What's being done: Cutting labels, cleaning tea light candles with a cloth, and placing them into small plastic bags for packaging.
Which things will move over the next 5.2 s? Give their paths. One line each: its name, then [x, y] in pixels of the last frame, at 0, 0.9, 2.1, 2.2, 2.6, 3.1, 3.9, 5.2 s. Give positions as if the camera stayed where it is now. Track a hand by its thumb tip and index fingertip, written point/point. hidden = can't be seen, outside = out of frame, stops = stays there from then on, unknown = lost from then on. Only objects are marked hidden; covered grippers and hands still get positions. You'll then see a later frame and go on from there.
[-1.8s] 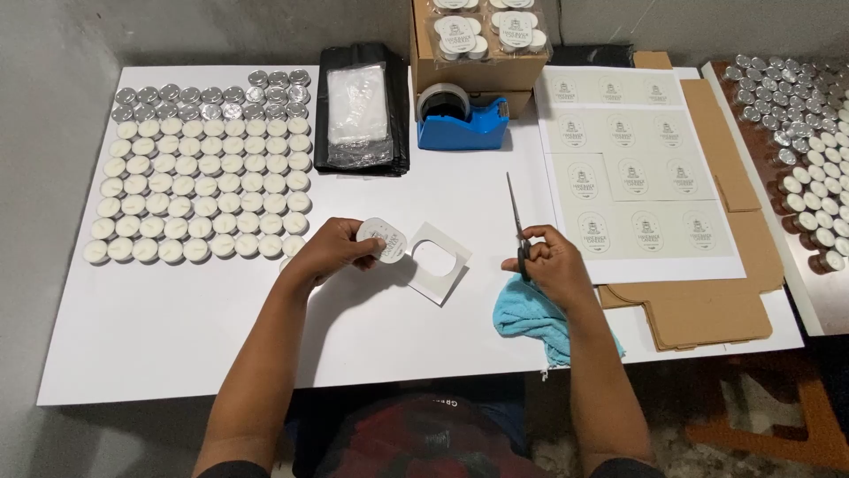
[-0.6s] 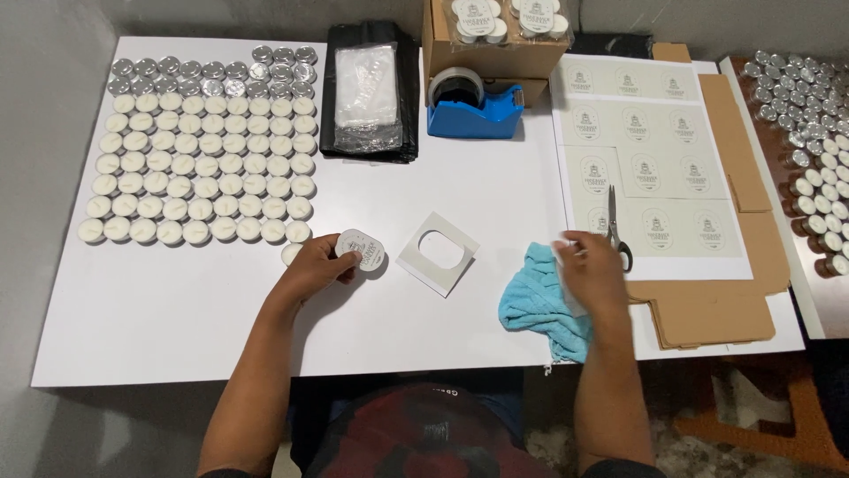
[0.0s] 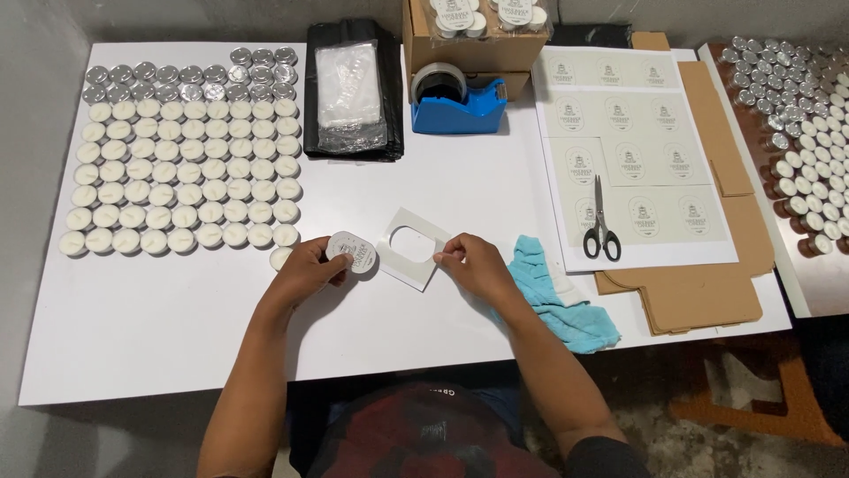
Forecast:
oval printed label: [352, 252] [354, 255] [380, 258] [386, 262] [409, 251] [515, 165] [517, 157] [517, 157]
paper offcut with oval hole: [413, 248] [653, 211] [637, 229] stops
turquoise cloth: [557, 303] [557, 303] [557, 303] [557, 303] [557, 303] [557, 303] [557, 303] [531, 275]
left hand: [348, 262]/[351, 256] [350, 260]/[352, 265] [373, 267]/[367, 237] [378, 270]/[370, 236] [380, 270]/[374, 241] [297, 296]/[287, 279] [292, 292]/[281, 283] [299, 269]/[274, 268]
right hand: [439, 261]/[445, 258] [674, 240]/[682, 242] [425, 264]/[422, 259] [408, 261]/[406, 265] [429, 251]/[427, 256] [531, 172]/[531, 173] [531, 161]/[530, 170] [597, 260]/[603, 249]

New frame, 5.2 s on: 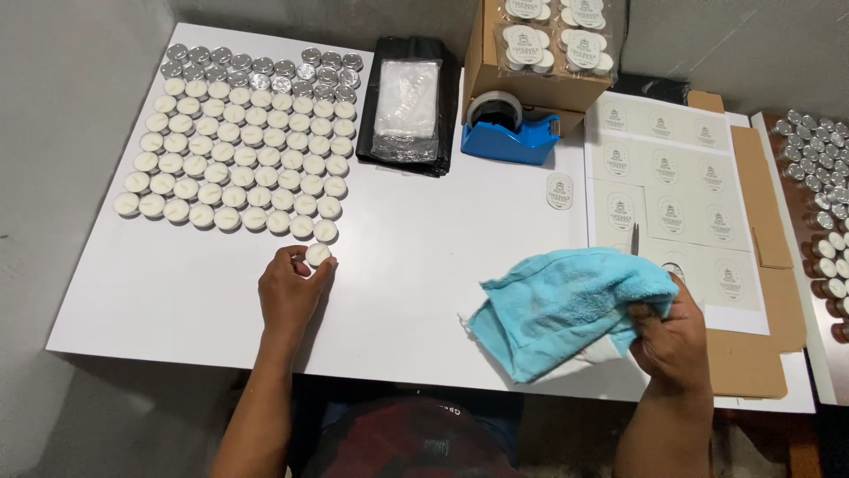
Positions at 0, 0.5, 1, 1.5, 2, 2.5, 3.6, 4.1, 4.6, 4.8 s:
turquoise cloth: [568, 308] [546, 323] [550, 311] [539, 293] [531, 288] [514, 279] [504, 279] stops
white tea light candle: [317, 254] [317, 256] [324, 259] [330, 262] [356, 254] [410, 250] [417, 268] [422, 261] [423, 254] [422, 253]
left hand: [331, 262]/[307, 257] [326, 263]/[302, 257] [330, 266]/[308, 256] [339, 268]/[316, 256] [361, 267]/[347, 255] [408, 265]/[409, 239] [416, 281]/[415, 244] [419, 276]/[420, 243] [424, 265]/[426, 237] [427, 260]/[426, 234]
right hand: [630, 305]/[639, 295] [569, 316]/[565, 268] [528, 335]/[529, 335] [467, 294]/[463, 289] [468, 285]/[453, 271] [452, 258]/[447, 240] [425, 282]/[422, 251] [424, 277]/[425, 245] [426, 270]/[427, 237] [426, 276]/[424, 248]

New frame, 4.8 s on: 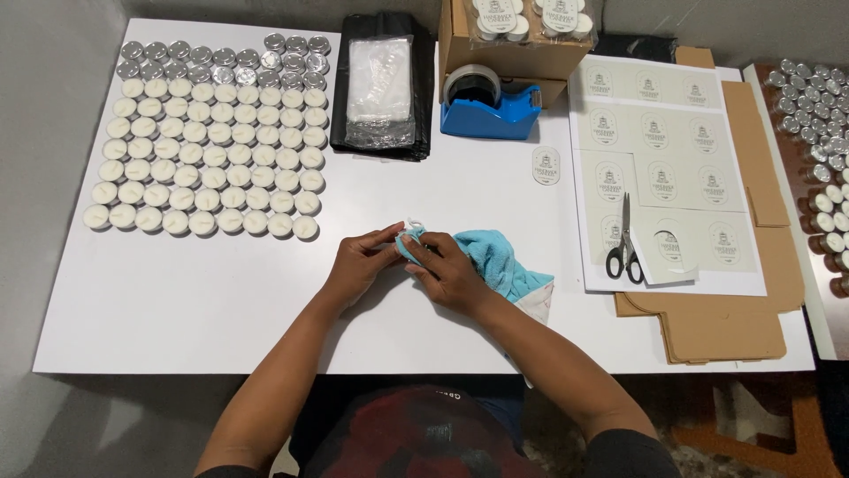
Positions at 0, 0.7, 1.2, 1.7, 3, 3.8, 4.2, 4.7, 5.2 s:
turquoise cloth: [488, 263] [489, 263] [489, 263] [491, 263] [531, 267] [575, 303] [583, 301] [596, 303] [596, 303]
white tea light candle: [403, 243] [397, 235] [402, 247] [405, 246] [398, 230] [466, 181] [492, 165] [498, 163] [503, 159]
left hand: [409, 249]/[407, 223] [386, 241]/[390, 219] [401, 255]/[404, 229] [404, 261]/[399, 225] [398, 243]/[393, 216] [466, 194]/[458, 161] [491, 180]/[483, 146] [498, 176]/[487, 144] [503, 174]/[494, 141]
right hand: [409, 266]/[404, 237] [412, 269]/[401, 247] [416, 265]/[407, 240] [415, 257]/[410, 226] [468, 260]/[452, 227] [505, 294]/[493, 276] [518, 288]/[504, 274] [534, 284]/[521, 271] [534, 284]/[521, 271]

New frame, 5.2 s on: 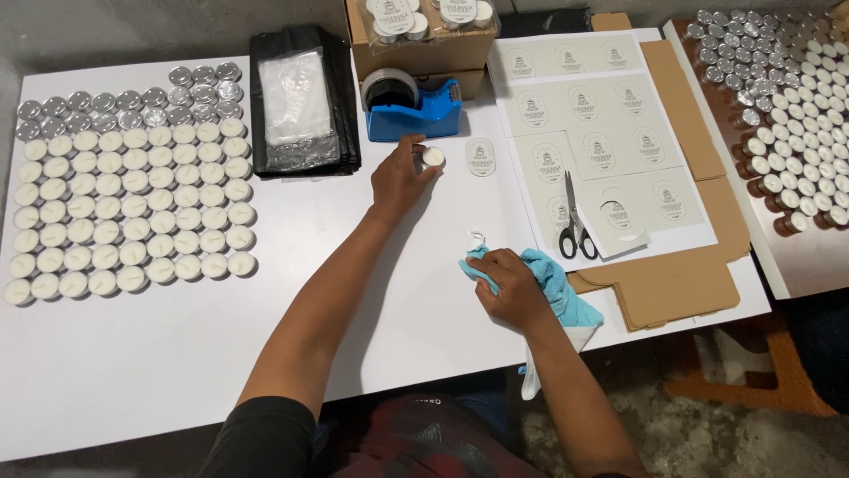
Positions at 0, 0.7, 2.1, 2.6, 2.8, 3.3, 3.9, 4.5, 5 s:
turquoise cloth: [544, 285] [529, 282] [511, 277] [512, 275] [509, 274] [494, 274] [469, 274] [447, 271] [448, 270]
white tea light candle: [241, 263] [241, 263] [250, 256] [258, 267] [266, 263] [289, 251] [344, 250] [354, 268] [361, 273]
left hand: [437, 171]/[421, 140] [350, 260]/[336, 243] [264, 262]/[238, 250] [267, 269]/[245, 258] [276, 268]/[251, 254] [296, 260]/[277, 242] [346, 268]/[335, 242] [361, 287]/[355, 255] [363, 289]/[354, 248]
right hand: [483, 277]/[467, 266] [459, 283]/[445, 270] [446, 283]/[429, 261] [440, 279]/[427, 264] [438, 274]/[423, 260] [423, 262]/[406, 243] [398, 267]/[376, 250] [369, 279]/[348, 265] [374, 276]/[354, 253]

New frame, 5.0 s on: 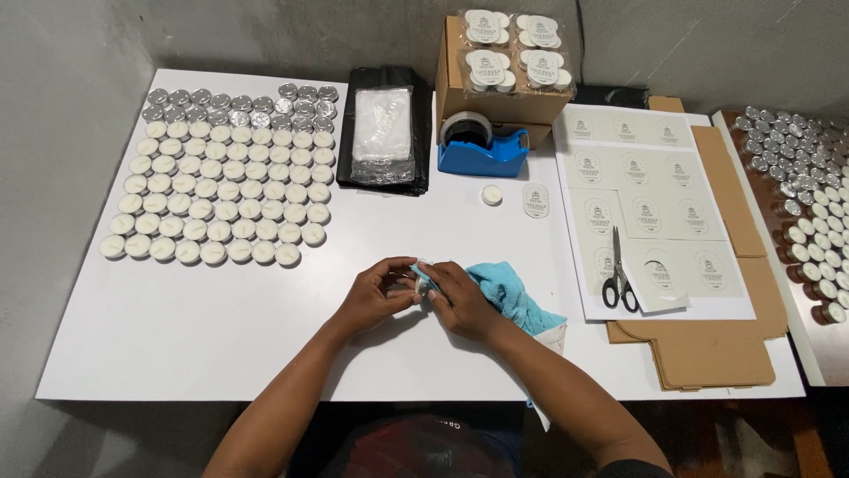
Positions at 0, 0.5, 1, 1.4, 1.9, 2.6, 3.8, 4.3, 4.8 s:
turquoise cloth: [501, 295] [503, 295] [504, 291] [504, 287] [503, 286] [504, 288] [506, 289] [557, 302] [580, 313]
white tea light candle: [418, 285] [424, 281] [415, 270] [411, 257] [416, 265] [416, 262] [409, 255] [410, 228] [444, 214]
left hand: [417, 301]/[414, 262] [424, 296]/[425, 268] [417, 281]/[414, 255] [407, 263]/[411, 251] [411, 269]/[419, 254] [408, 272]/[409, 246] [409, 266]/[406, 241] [411, 241]/[395, 219] [441, 226]/[433, 203]
right hand: [431, 289]/[418, 264] [436, 288]/[425, 259] [434, 286]/[418, 266] [437, 284]/[413, 269] [437, 279]/[418, 259] [436, 279]/[422, 249] [435, 285]/[419, 260] [494, 287]/[478, 261] [518, 295]/[501, 276]

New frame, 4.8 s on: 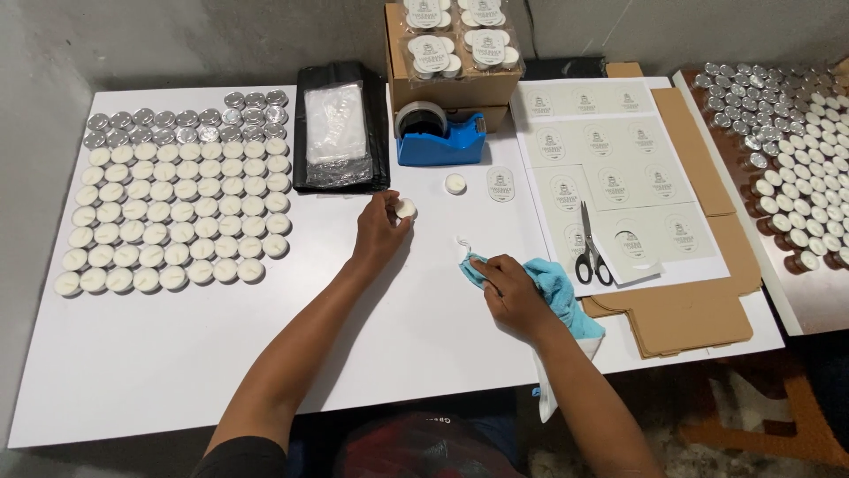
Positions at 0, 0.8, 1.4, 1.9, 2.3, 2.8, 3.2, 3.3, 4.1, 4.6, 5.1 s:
turquoise cloth: [550, 292] [550, 291] [552, 293] [547, 291] [542, 283] [534, 276] [532, 276] [532, 276] [531, 277] [508, 278] [472, 278]
white tea light candle: [405, 208] [432, 183] stops
white tea light candle: [275, 246] [275, 246] [275, 246] [275, 246] [275, 246] [275, 248] [272, 246] [273, 246] [306, 255] [352, 245] [378, 257]
left hand: [406, 221]/[394, 198] [435, 195]/[423, 170] [432, 202]/[419, 174] [372, 244]/[359, 223] [333, 277]/[319, 259] [286, 256]/[267, 245] [282, 251]/[255, 239] [284, 251]/[259, 242] [316, 263]/[297, 251] [357, 256]/[345, 238] [379, 271]/[374, 247]
right hand: [488, 282]/[469, 264] [488, 282]/[469, 268] [488, 283]/[469, 269] [486, 282]/[464, 268] [480, 274]/[459, 259] [472, 266]/[452, 253] [472, 268]/[450, 250] [472, 269]/[450, 252] [471, 267]/[450, 254] [442, 263]/[423, 246] [407, 270]/[389, 259]

